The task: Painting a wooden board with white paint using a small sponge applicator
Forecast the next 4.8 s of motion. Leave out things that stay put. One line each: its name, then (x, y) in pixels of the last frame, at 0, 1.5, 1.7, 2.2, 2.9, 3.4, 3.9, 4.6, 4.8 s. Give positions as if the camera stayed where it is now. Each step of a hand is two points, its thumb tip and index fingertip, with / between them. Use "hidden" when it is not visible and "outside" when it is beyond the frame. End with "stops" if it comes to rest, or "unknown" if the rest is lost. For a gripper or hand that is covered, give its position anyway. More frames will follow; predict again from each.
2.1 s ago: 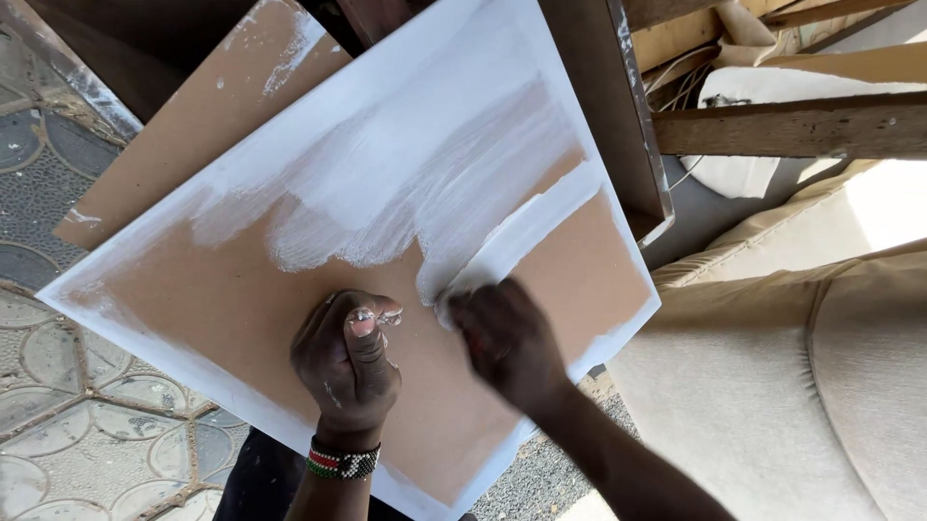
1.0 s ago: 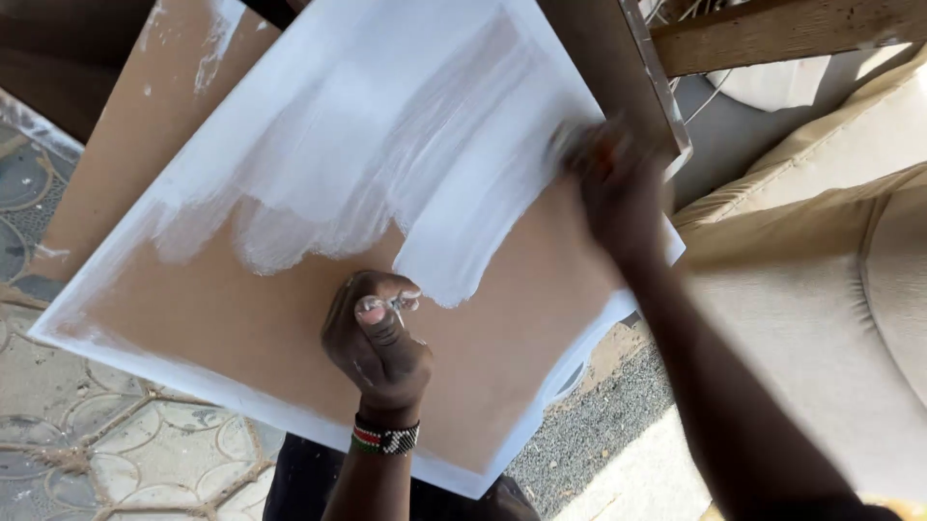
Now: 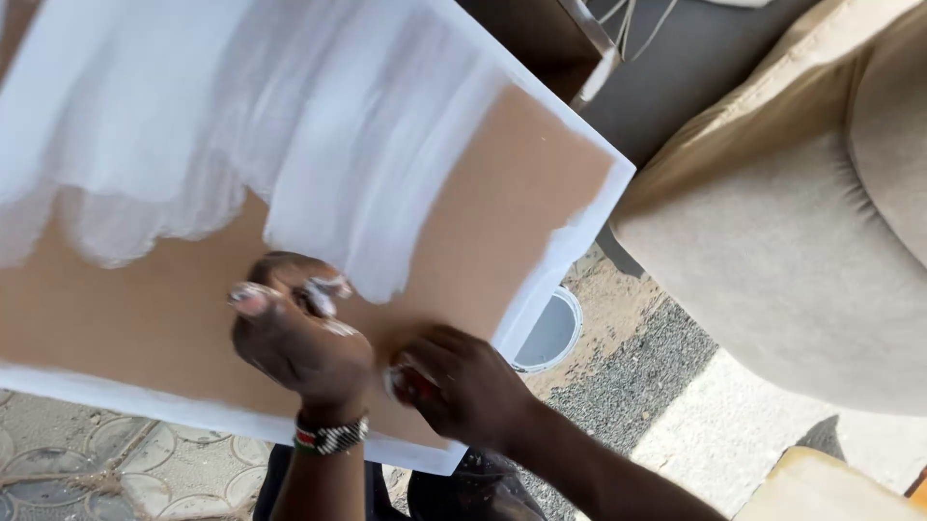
small paint sponge applicator: (403, 379) (505, 305) (499, 318) (515, 330) (530, 174) (460, 313) (463, 283) (419, 324) (533, 116)
left hand: (252, 310)/(344, 290) (491, 357)/(481, 330) (486, 362)/(478, 338) (504, 366)/(497, 354) (322, 365)/(352, 355) (332, 343)/(341, 340) (274, 377)/(330, 339) (232, 416)/(325, 331) (227, 427)/(321, 336)
right hand: (411, 373)/(410, 359) (523, 304)/(520, 297) (514, 318)/(510, 306) (524, 315)/(527, 319) (538, 189)/(538, 172) (473, 282)/(473, 283) (475, 292)/(468, 282) (444, 301)/(432, 306) (533, 124)/(521, 133)

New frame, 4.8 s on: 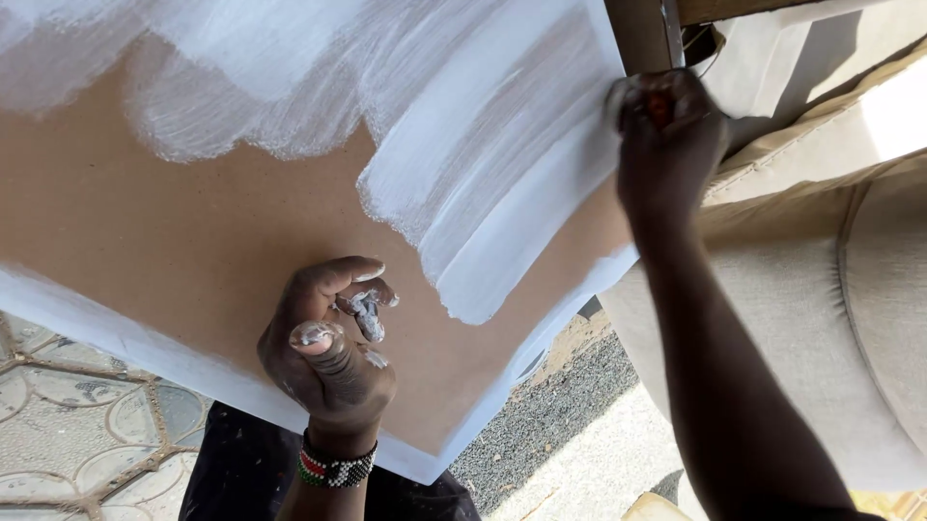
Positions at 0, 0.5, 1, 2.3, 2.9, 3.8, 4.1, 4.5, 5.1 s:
small paint sponge applicator: (630, 106) (487, 224) (431, 331) (565, 332) (500, 281) (490, 337) (485, 327) (575, 351) (544, 319)
left hand: (302, 339)/(378, 270) (288, 334)/(372, 275) (319, 339)/(389, 286) (540, 425)/(524, 440) (500, 372)/(482, 350) (469, 375)/(469, 365) (460, 381)/(461, 365) (536, 406)/(538, 376) (457, 368)/(485, 356)
right hand: (626, 114)/(613, 119) (514, 222)/(501, 208) (457, 313)/(444, 309) (571, 332)/(570, 326) (493, 286)/(498, 288) (505, 325)/(501, 325) (497, 317)/(497, 326) (584, 332)/(570, 327) (560, 315)/(559, 307)

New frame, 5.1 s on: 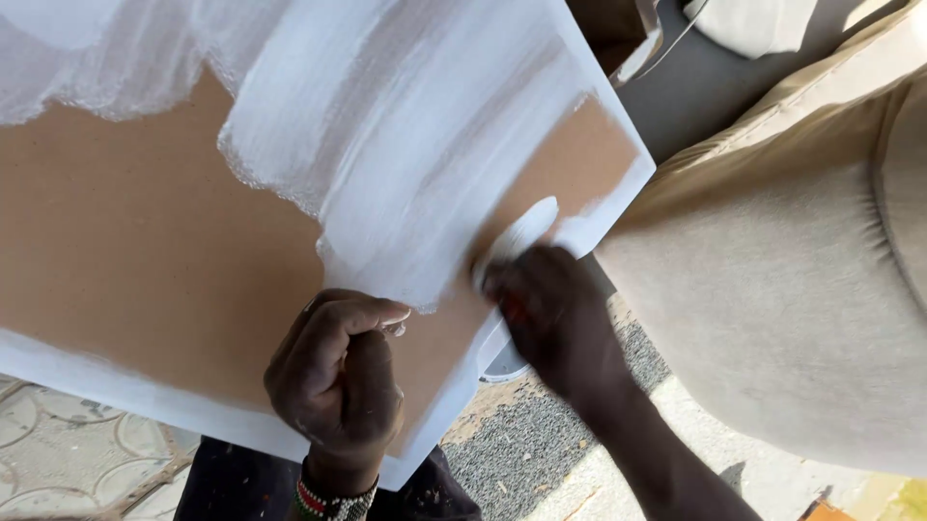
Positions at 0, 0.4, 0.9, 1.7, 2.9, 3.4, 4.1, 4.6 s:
small paint sponge applicator: (492, 281) (505, 292) (600, 181) (576, 183) (503, 240) (654, 101) (525, 319) (510, 273)
left hand: (377, 336)/(401, 320) (437, 349)/(454, 349) (417, 341)/(439, 347) (357, 337)/(428, 356) (336, 346)/(392, 362) (318, 322)/(376, 347) (560, 406)/(547, 424) (495, 367)/(470, 334)
right hand: (511, 275)/(508, 266) (524, 279)/(528, 275) (588, 197)/(582, 194) (567, 191)/(556, 188) (512, 231)/(508, 247) (670, 108)/(667, 108) (526, 319)/(523, 317) (505, 276)/(508, 281)

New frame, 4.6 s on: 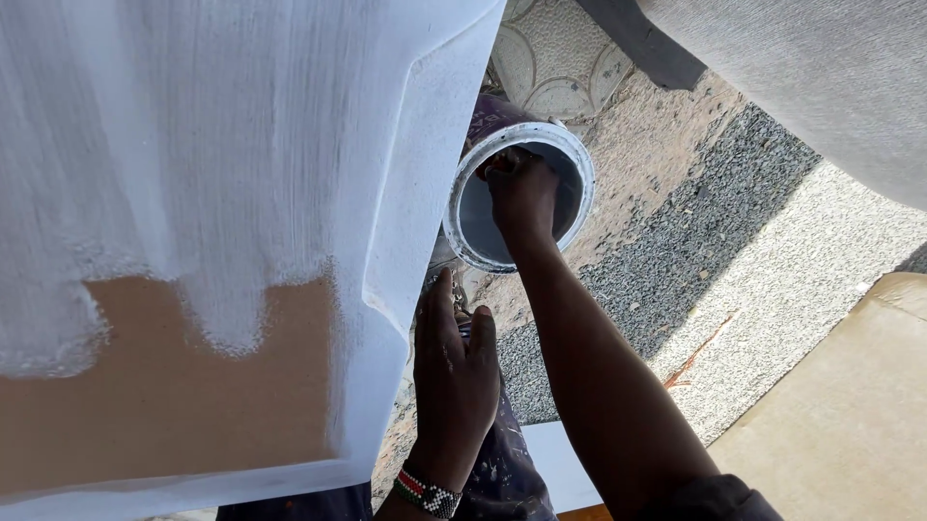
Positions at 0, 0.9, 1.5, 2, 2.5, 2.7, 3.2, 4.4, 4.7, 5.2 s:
small paint sponge applicator: (500, 164) (480, 244) (493, 252) (329, 391) (247, 441) (279, 268) (307, 180) (315, 90) (237, 449) (255, 406)
left hand: (482, 312)/(447, 273) (470, 315)/(439, 251) (464, 332)/(467, 312) outside/(274, 491) outside outside outside outside/(72, 476) outside/(88, 460) outside/(76, 462)
right hand: (493, 170)/(502, 173) (500, 214)/(484, 222) (495, 226)/(489, 232) (357, 386)/(335, 367) (255, 435)/(241, 431) (276, 279)/(264, 276) (315, 190)/(308, 208) (316, 83)/(311, 116) (250, 442)/(225, 444) (263, 397)/(262, 403)

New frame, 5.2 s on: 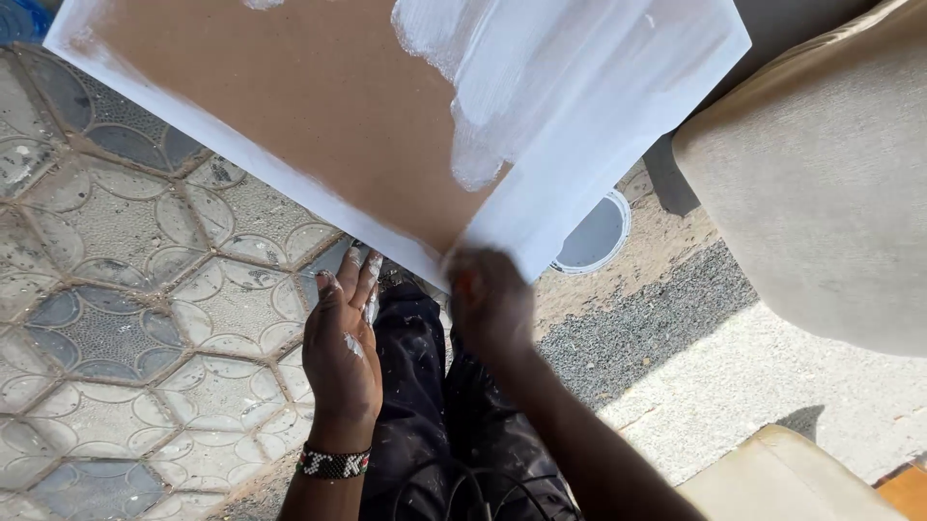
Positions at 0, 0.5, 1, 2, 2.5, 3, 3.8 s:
small paint sponge applicator: (459, 269) (377, 311) (599, 270) (572, 178) (551, 213) (549, 219) (511, 206)
left hand: (323, 284)/(353, 251) (265, 301)/(315, 269) (475, 341)/(492, 332) (549, 250)/(533, 233) (541, 247)/(524, 220) (537, 245)/(527, 222) (510, 355)/(526, 355)
right hand: (468, 265)/(465, 269) (396, 333)/(396, 302) (601, 273)/(620, 258) (568, 181)/(566, 188) (567, 209)/(562, 202) (560, 210)/(563, 217) (526, 213)/(525, 191)

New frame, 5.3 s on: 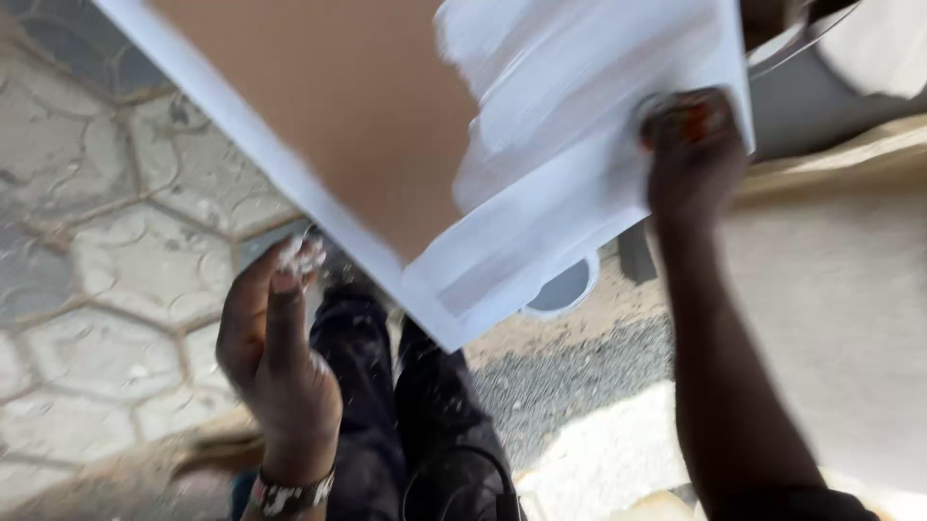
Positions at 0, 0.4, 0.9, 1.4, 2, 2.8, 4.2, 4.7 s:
small paint sponge applicator: (666, 122) (550, 224) (383, 301) (650, 86) (546, 328) (590, 245) (592, 298) (342, 55)
left hand: (289, 295)/(296, 259) (302, 279)/(316, 237) (283, 276)/(307, 222) (283, 289)/(313, 236) (427, 344)/(460, 337) (555, 301)/(533, 294) (496, 361)/(512, 360) (135, 280)/(172, 227)
right hand: (651, 140)/(650, 144) (554, 221)/(548, 222) (394, 320)/(387, 295) (650, 87)/(647, 85) (541, 331)/(548, 325) (587, 240)/(580, 253) (612, 295)/(580, 271) (375, 61)/(369, 27)

